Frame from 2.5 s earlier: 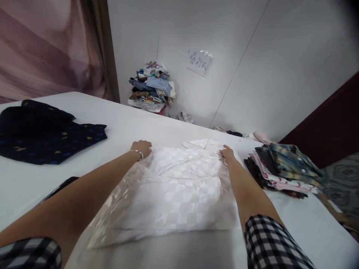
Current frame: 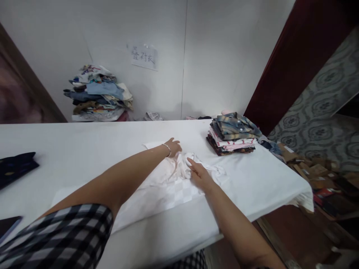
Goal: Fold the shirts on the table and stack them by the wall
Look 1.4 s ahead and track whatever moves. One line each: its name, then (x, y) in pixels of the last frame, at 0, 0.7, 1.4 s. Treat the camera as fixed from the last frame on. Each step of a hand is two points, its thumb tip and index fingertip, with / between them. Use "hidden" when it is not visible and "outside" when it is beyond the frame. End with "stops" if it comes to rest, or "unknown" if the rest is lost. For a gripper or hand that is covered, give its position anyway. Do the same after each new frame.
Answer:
white checker-patterned shirt: (157, 187) (148, 191) (147, 192)
left hand: (174, 154)/(181, 154) (140, 207)/(145, 198) (133, 177)/(141, 173)

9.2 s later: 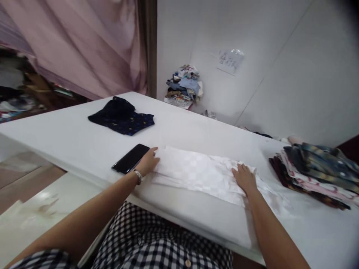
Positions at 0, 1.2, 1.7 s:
white checker-patterned shirt: (201, 173) (204, 173) (196, 165)
left hand: (158, 158)/(157, 148) (169, 159)/(169, 156) (161, 151)/(158, 149)
right hand: (233, 170)/(235, 165) (238, 169)/(241, 164) (250, 167)/(250, 163)

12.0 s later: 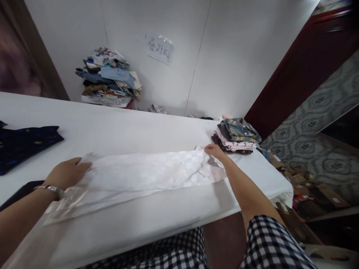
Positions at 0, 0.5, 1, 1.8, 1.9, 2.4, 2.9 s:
left hand: (90, 162)/(82, 162) (116, 163)/(113, 154) (123, 164)/(120, 159) (121, 164)/(118, 160) (121, 164)/(119, 160) (122, 164)/(119, 159) (122, 170)/(127, 163)

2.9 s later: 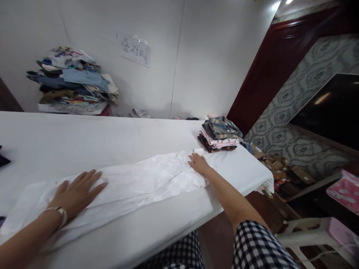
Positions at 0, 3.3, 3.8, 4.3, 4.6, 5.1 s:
right hand: (189, 162)/(188, 156) (218, 168)/(216, 175) (222, 172)/(227, 164) (223, 168)/(223, 160) (212, 168)/(209, 167) (193, 159)/(195, 154)

